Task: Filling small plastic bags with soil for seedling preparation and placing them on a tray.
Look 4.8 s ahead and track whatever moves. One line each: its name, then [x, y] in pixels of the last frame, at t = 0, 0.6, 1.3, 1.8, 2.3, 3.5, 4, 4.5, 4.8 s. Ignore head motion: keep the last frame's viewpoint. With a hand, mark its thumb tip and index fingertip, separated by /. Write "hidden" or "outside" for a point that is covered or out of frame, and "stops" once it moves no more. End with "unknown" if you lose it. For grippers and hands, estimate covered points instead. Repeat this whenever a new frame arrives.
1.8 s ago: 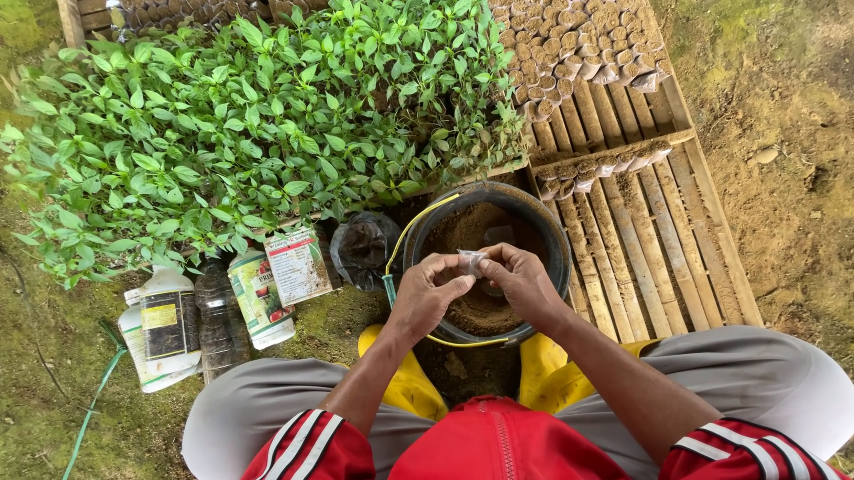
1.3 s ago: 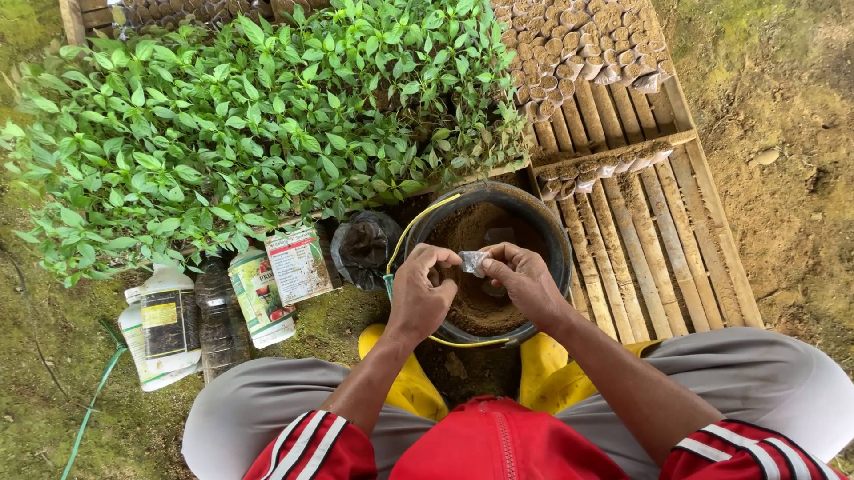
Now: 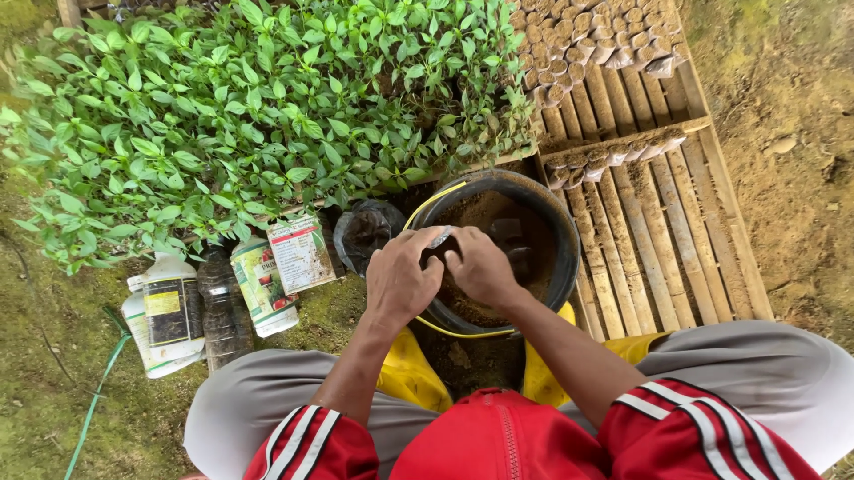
small clear plastic seedling bag: [442, 237] [442, 248] [457, 250] [456, 253] [454, 251] [455, 257] [456, 261] stops
left hand: [431, 261]/[442, 232] [435, 272]/[450, 252] [452, 274]/[466, 261] [452, 271]/[465, 253] [466, 265]/[460, 244] [467, 269]/[470, 249] [468, 272]/[472, 251] [471, 275]/[472, 253] [471, 277]/[466, 249]
right hand: [449, 254]/[450, 232] [472, 230]/[469, 241] [470, 201]/[466, 227] [464, 264]/[446, 237] [453, 260]/[448, 241] [474, 271]/[477, 265] [469, 260]/[470, 273] [501, 186]/[488, 218] [487, 197]/[486, 237]

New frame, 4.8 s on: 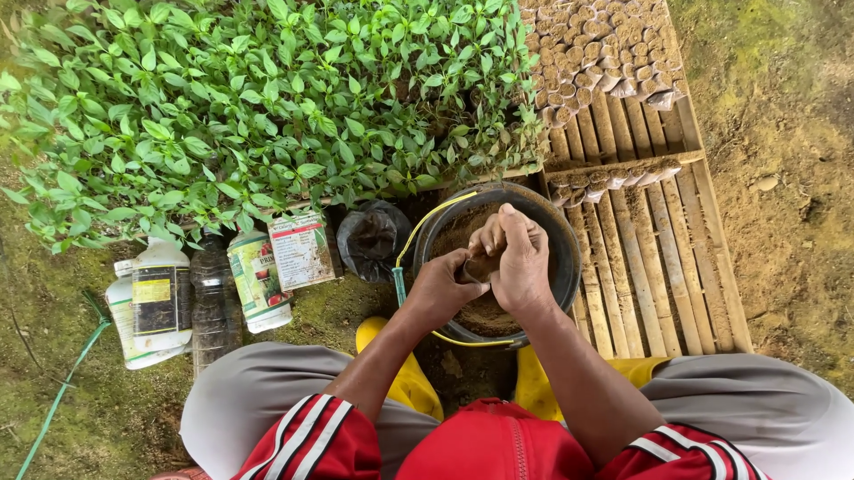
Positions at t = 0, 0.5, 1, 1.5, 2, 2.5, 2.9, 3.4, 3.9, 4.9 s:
left hand: [483, 284]/[478, 256] [480, 281]/[478, 256] [475, 272]/[468, 247] [476, 272]/[476, 253] [476, 269]/[479, 251] [480, 277]/[478, 262] [481, 274]/[482, 257] [479, 276]/[475, 250] [480, 273]/[474, 248] [473, 300]/[476, 245]
right hand: [509, 207]/[506, 246] [498, 217]/[485, 261] [506, 267]/[480, 254] [503, 268]/[474, 262] [513, 252]/[494, 240] [468, 310]/[467, 296] [525, 212]/[510, 240] [503, 202]/[502, 244] [516, 233]/[467, 247] [485, 292]/[489, 272]

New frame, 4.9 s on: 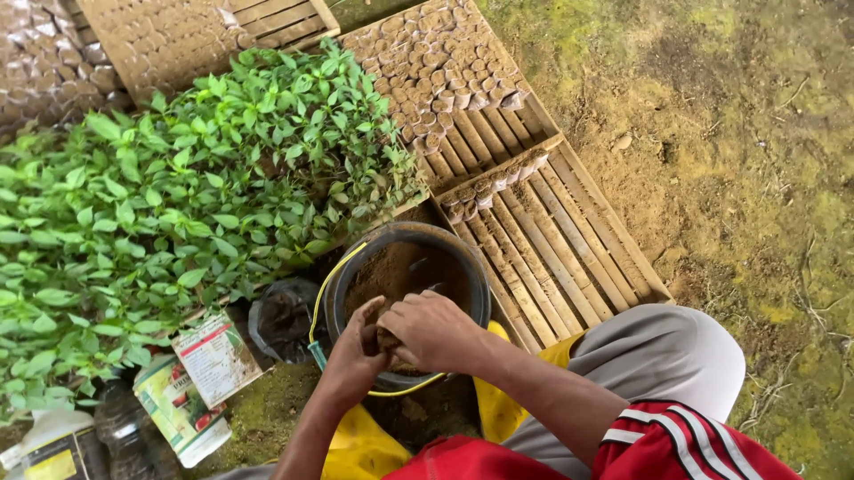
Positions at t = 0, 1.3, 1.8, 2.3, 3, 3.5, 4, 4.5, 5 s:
small clear plastic seedling bag: [384, 335] [559, 175] [555, 164] [556, 164] [542, 169] stops
small clear plastic seedling bag: hidden [429, 299] [429, 299] [429, 299] [429, 299] [415, 298] [402, 309] [396, 316] [378, 318]
left hand: [394, 357]/[383, 301] [343, 345]/[316, 336] unknown
right hand: [394, 350]/[392, 329] [557, 176]/[563, 184] [561, 160]/[560, 170] [564, 163]/[560, 164] [466, 218]/[456, 216] [417, 298]/[425, 294] [402, 304]/[413, 322] [403, 296]/[398, 312] [382, 326]/[382, 326]

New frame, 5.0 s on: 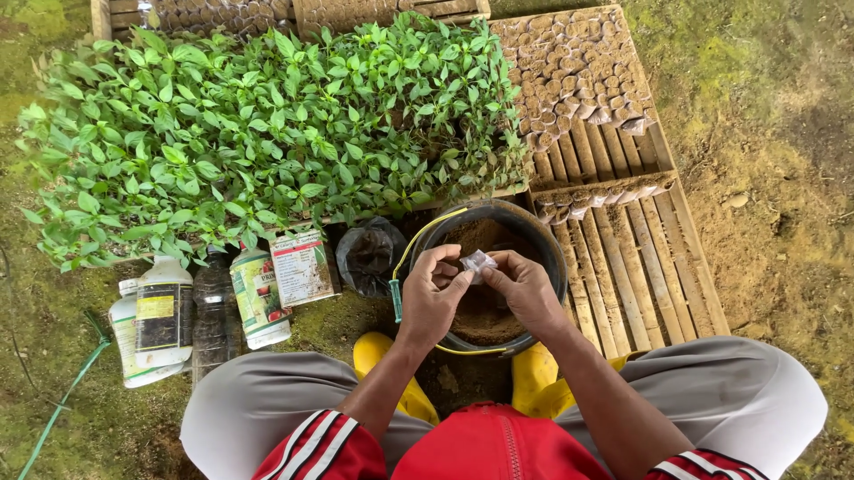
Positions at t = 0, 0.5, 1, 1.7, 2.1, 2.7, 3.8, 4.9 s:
left hand: [465, 270]/[457, 247] [474, 273]/[471, 275] [474, 273]/[475, 273] [477, 283]/[478, 268] [476, 286]/[480, 261] [478, 283]/[480, 266] [478, 287]/[477, 268] [454, 254]/[472, 264]
right hand: [485, 271]/[483, 271] [490, 263]/[484, 274] [498, 258]/[488, 268] [494, 260]/[482, 273] [502, 258]/[491, 280] stops

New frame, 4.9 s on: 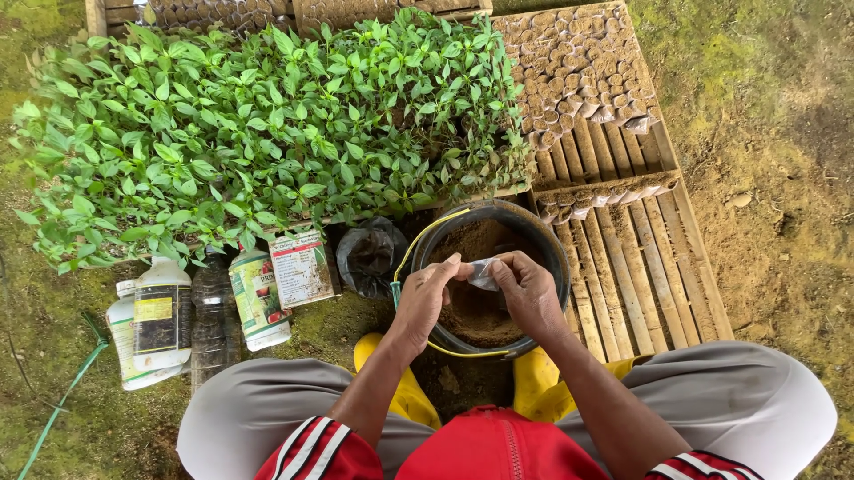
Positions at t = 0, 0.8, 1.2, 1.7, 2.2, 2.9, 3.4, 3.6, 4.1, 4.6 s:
small clear plastic seedling bag: [483, 273] [483, 274] [479, 269] [476, 271] [458, 256] [445, 262] [463, 277] stops
left hand: [452, 257]/[471, 266] [465, 257]/[481, 274] [465, 262]/[468, 260] [451, 254]/[468, 259] [452, 256]/[452, 253] [445, 285]/[445, 261] [458, 303]/[465, 282] stops
right hand: [502, 261]/[490, 275] [497, 263]/[486, 274] [497, 268]/[486, 275] [495, 269]/[484, 278] [475, 279]/[470, 268] [448, 303]/[453, 303] [501, 218]/[489, 245] [491, 218]/[479, 248] [496, 226]/[480, 265] [481, 240]/[448, 240]

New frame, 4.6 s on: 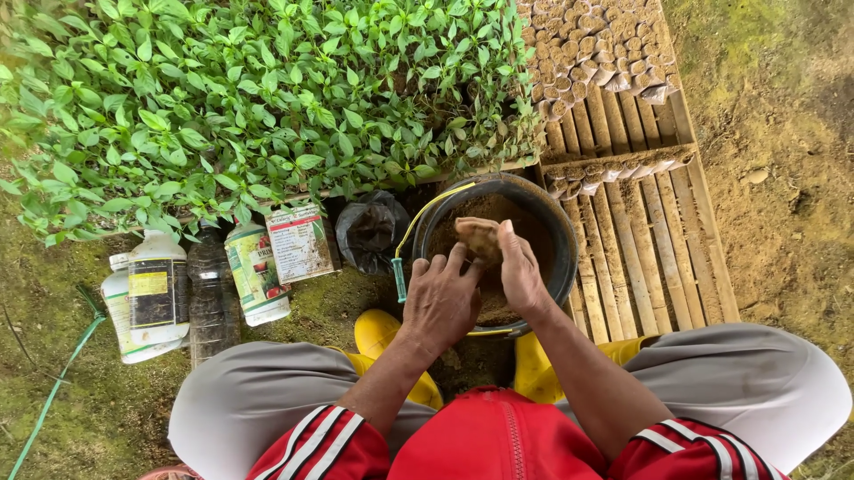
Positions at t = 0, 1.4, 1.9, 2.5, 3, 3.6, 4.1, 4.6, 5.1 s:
small clear plastic seedling bag: [470, 260] [456, 244] [459, 246] [463, 254] stops
left hand: [472, 282]/[480, 257] [458, 258]/[456, 235] [461, 257]/[463, 236] [463, 266]/[468, 247] stops
right hand: [496, 216]/[460, 216] [490, 239]/[495, 220] [483, 230]/[479, 225] [503, 233]/[468, 218] [500, 232]/[467, 235] [499, 247]/[473, 252] [498, 246]/[478, 257] [498, 243]/[485, 264] [496, 241]/[491, 268]

